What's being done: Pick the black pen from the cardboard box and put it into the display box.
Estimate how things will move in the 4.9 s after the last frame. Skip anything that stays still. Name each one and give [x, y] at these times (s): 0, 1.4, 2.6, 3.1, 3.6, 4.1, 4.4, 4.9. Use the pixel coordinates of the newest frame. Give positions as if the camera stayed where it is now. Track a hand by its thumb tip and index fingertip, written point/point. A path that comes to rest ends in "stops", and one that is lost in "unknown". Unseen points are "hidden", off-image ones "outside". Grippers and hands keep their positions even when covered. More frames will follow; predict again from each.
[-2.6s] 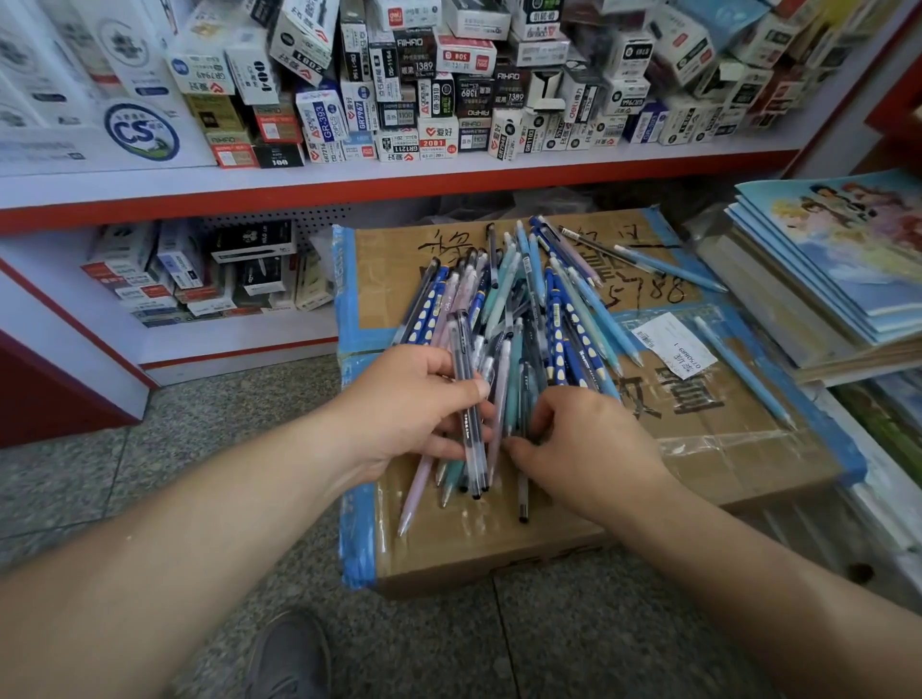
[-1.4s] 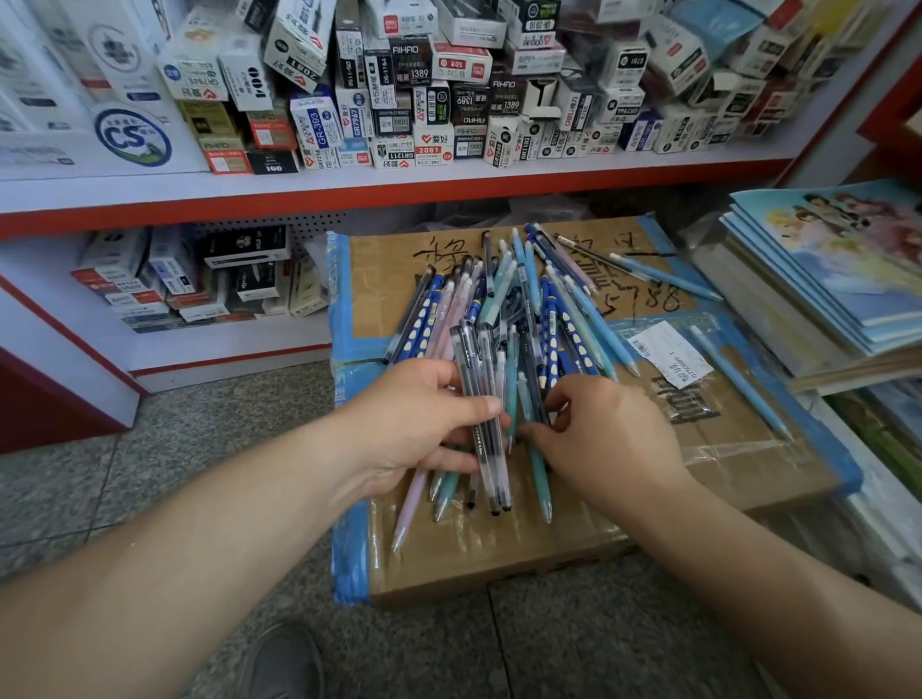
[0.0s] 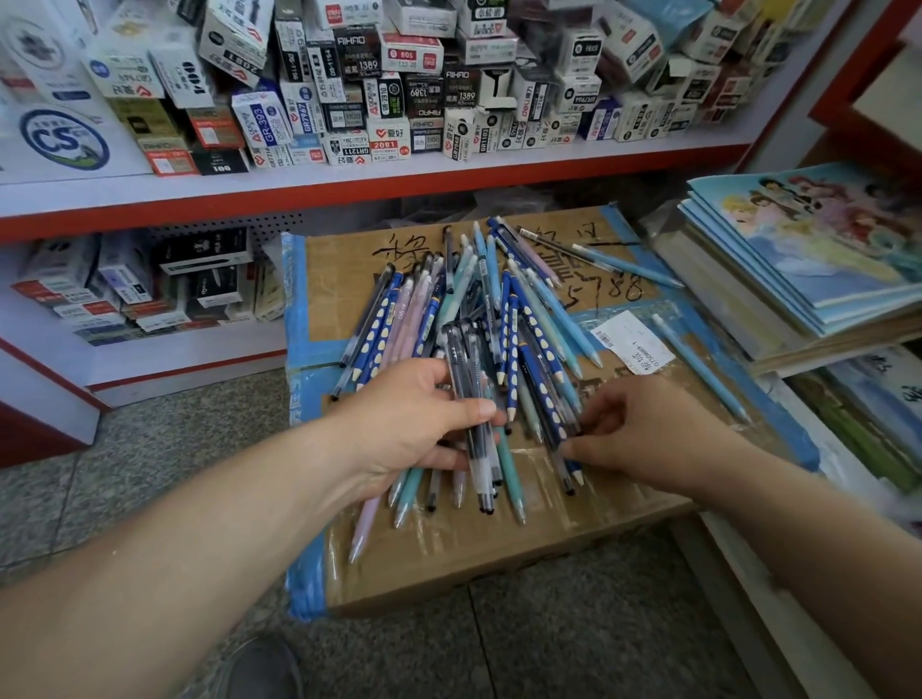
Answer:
bunch of black pens: [474, 415] [469, 415] [470, 413] [472, 413] [455, 401] [425, 390] [421, 384] [435, 378]
black pen: [549, 432] [488, 410] hidden hidden hidden hidden hidden hidden
black pen: hidden hidden [549, 423] [566, 438] [477, 379] hidden hidden hidden
black pen: hidden hidden hidden hidden hidden [473, 320] [476, 319] [473, 347]
left hand: [492, 408]/[493, 392] [498, 411]/[490, 385] [498, 414]/[486, 381] [498, 414]/[488, 380] [488, 399]/[488, 370] [451, 388]/[454, 356] [445, 384]/[444, 351] [460, 376]/[462, 348]
right hand: [555, 446]/[581, 432] [495, 452]/[495, 425] [545, 439]/[571, 445] [553, 413]/[565, 436] [470, 413]/[483, 412] [470, 320]/[492, 332] [463, 323]/[496, 339] [469, 360]/[480, 369]

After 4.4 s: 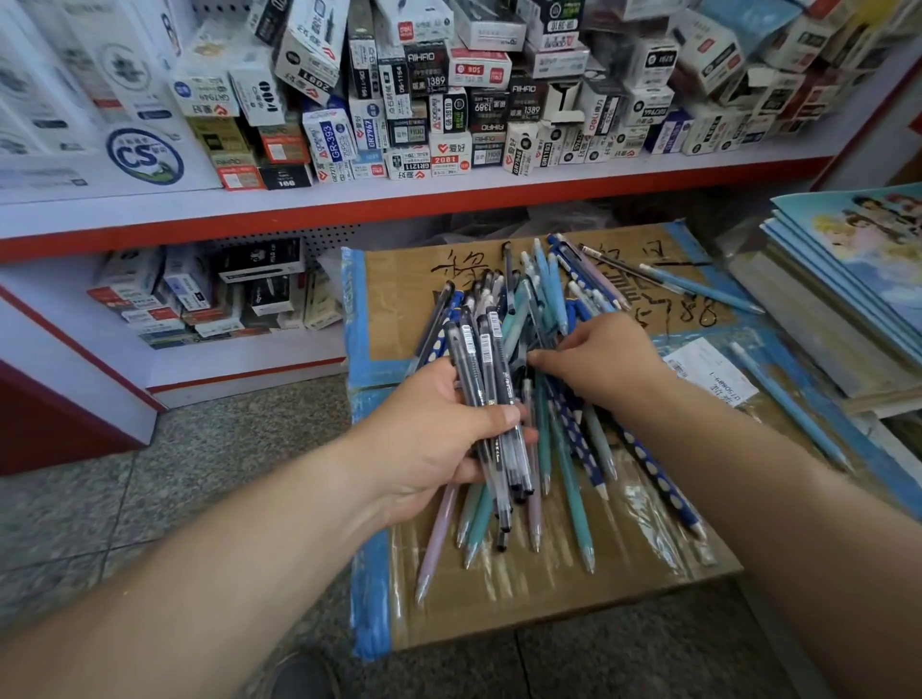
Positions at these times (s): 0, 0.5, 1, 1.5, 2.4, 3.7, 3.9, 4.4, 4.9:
bunch of black pens: [491, 414] [505, 408] [539, 415] [549, 422] [547, 421] [767, 495] outside outside outside
black pen: [542, 343] [550, 378] [570, 406] hidden hidden hidden hidden hidden hidden
black pen: [624, 268] [624, 268] [624, 268] [624, 268] [630, 266] outside outside outside hidden
left hand: [518, 415]/[515, 379] [534, 408]/[534, 377] [566, 416]/[566, 383] [579, 421]/[583, 382] [576, 419]/[575, 385] [809, 520]/[811, 479] outside outside outside
right hand: [528, 347]/[561, 364] [545, 392]/[555, 402] [582, 406]/[569, 400] [583, 402]/[577, 393] [651, 280]/[648, 274] outside outside unknown

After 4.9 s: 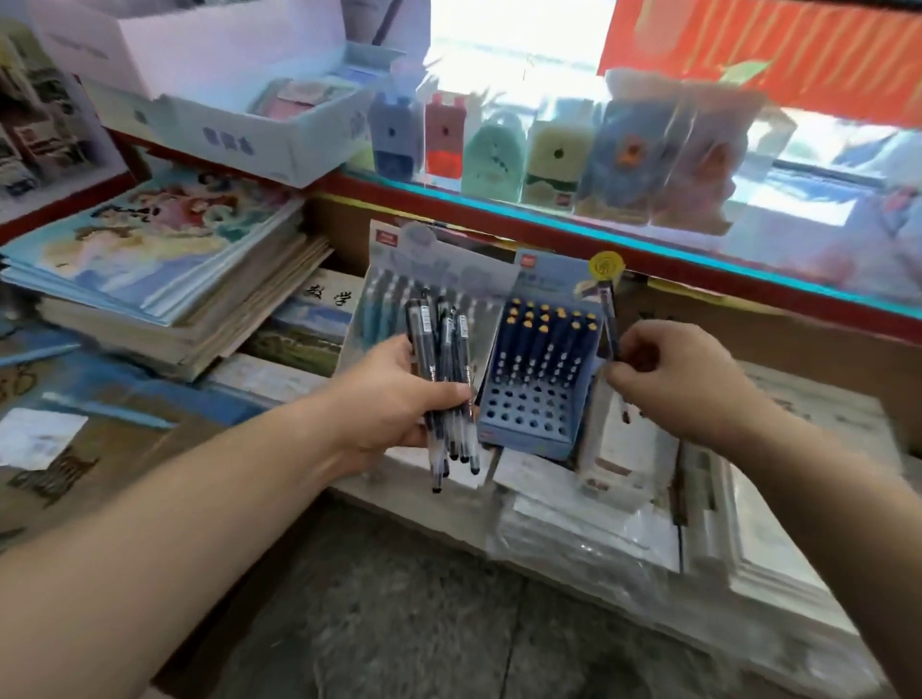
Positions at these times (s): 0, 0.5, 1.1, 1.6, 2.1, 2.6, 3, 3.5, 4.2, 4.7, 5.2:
bunch of black pens: [445, 389] [517, 401] [564, 423] [569, 423] [569, 424] [567, 424] [574, 425] [566, 423] stops
black pen: [614, 350] [685, 321] [685, 343] [691, 346] [683, 349] [673, 352] hidden hidden hidden hidden hidden
black pen: hidden hidden hidden hidden hidden hidden [629, 380] [667, 355] [661, 332] [651, 335] [642, 341]
left hand: [468, 390]/[462, 362] [538, 402]/[535, 372] [587, 428]/[580, 402] [591, 427]/[587, 401] [590, 429]/[588, 402] [590, 430]/[587, 402] [598, 431]/[596, 397] [594, 427]/[588, 403] stops
right hand: [601, 365]/[608, 369] [669, 319]/[664, 324] [692, 314]/[686, 323] [687, 330]/[681, 320] [682, 338]/[674, 321] [677, 330]/[684, 322] [621, 347]/[632, 353] [669, 321]/[673, 310] [663, 316]/[653, 299] [662, 325]/[644, 306] [640, 330]/[636, 314]

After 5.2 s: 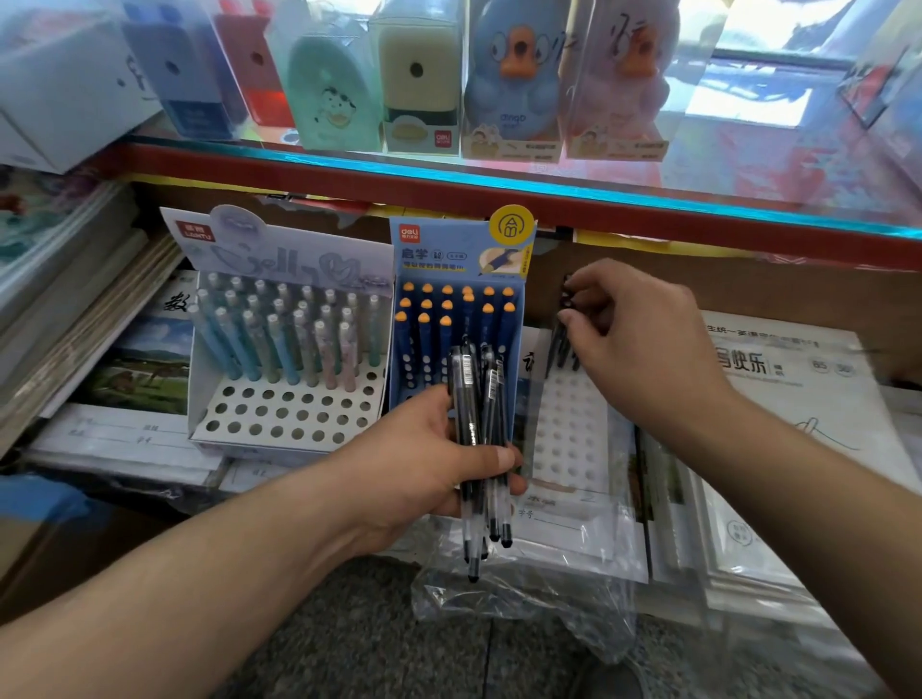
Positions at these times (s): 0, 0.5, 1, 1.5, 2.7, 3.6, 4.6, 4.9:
bunch of black pens: [481, 455] [507, 466] [497, 460] [494, 457] [499, 460] [500, 471] [501, 466] [507, 472]
black pen: hidden [532, 442] [600, 388] [587, 326] [572, 346] stops
black pen: hidden hidden hidden hidden hidden [631, 351] [592, 348] [596, 351]
left hand: [516, 457]/[507, 419] [541, 468]/[547, 414] [538, 461]/[533, 431] [535, 458]/[525, 429] [538, 464]/[530, 427] [549, 474]/[537, 446] [548, 467]/[541, 438] [555, 473]/[553, 442]
right hand: [566, 305]/[559, 283] [527, 359]/[534, 355] [613, 311]/[603, 291] [616, 289]/[586, 268] [577, 312]/[576, 305] [683, 262]/[680, 254] [599, 314]/[592, 299] [592, 312]/[600, 315]

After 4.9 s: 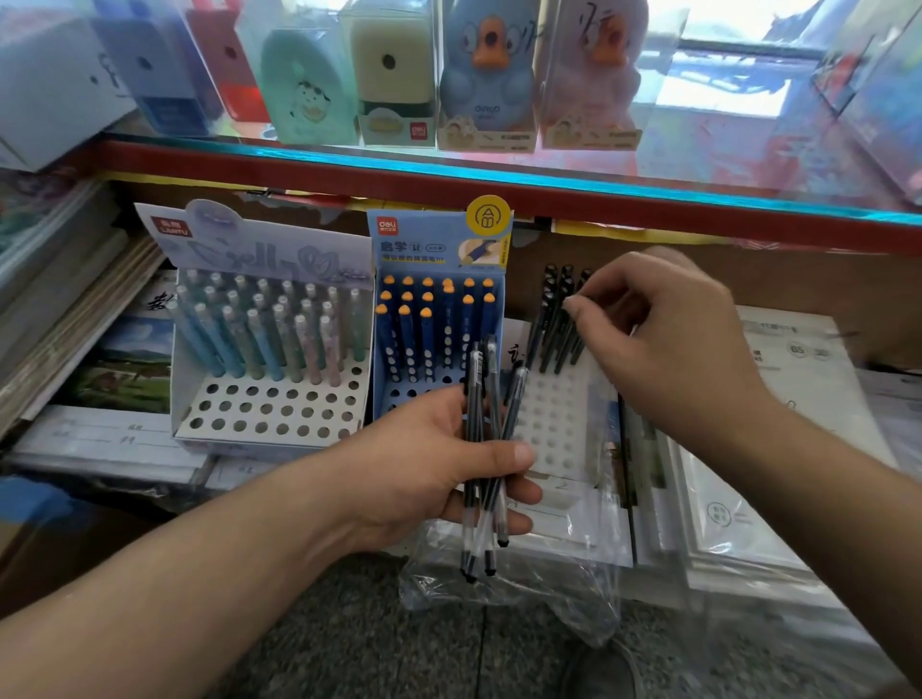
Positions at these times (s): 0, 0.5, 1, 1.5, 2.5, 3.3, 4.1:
bunch of black pens: [487, 458] [482, 450] [483, 451] [482, 451] [483, 454] [466, 450] [470, 457]
black pen: hidden [566, 356] [601, 326] [602, 324] [583, 343] [578, 354] [578, 354]
left hand: [533, 458]/[532, 428] [525, 422]/[520, 420] [511, 442]/[517, 417] [511, 443]/[516, 419] [516, 445]/[521, 418] [503, 438]/[505, 413] [507, 443]/[509, 415]
right hand: [568, 299]/[576, 302] [606, 291]/[602, 282] [620, 284]/[606, 269] [617, 288]/[623, 254] [567, 296]/[578, 298] [560, 288]/[566, 254] [552, 292]/[563, 260]

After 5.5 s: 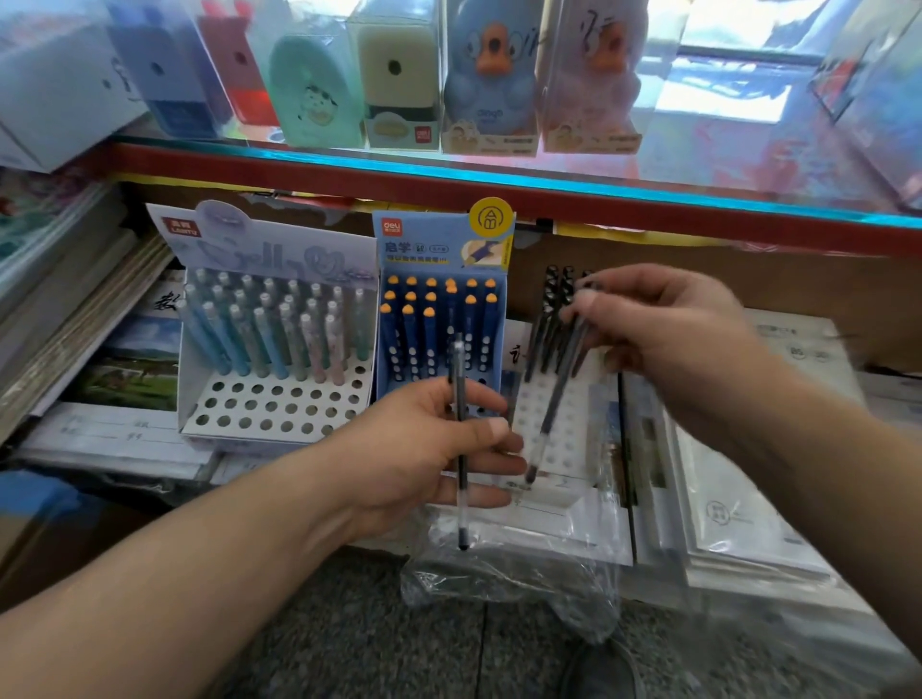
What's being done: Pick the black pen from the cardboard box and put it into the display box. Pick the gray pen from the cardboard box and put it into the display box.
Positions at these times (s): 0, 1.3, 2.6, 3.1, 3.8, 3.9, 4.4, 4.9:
black pen: [559, 389] [554, 352] [557, 350] [557, 350] hidden hidden hidden hidden
black pen: [461, 444] [485, 446] [595, 336] [577, 345] hidden hidden hidden hidden
left hand: [506, 428]/[508, 410] [502, 435]/[514, 418] [521, 435]/[516, 414] [524, 440]/[518, 417] [46, 519]/[31, 492] outside unknown
right hand: [581, 302]/[577, 295] [553, 328]/[548, 316] [596, 302]/[609, 292] [573, 317]/[593, 298] [175, 613]/[178, 553] outside outside outside

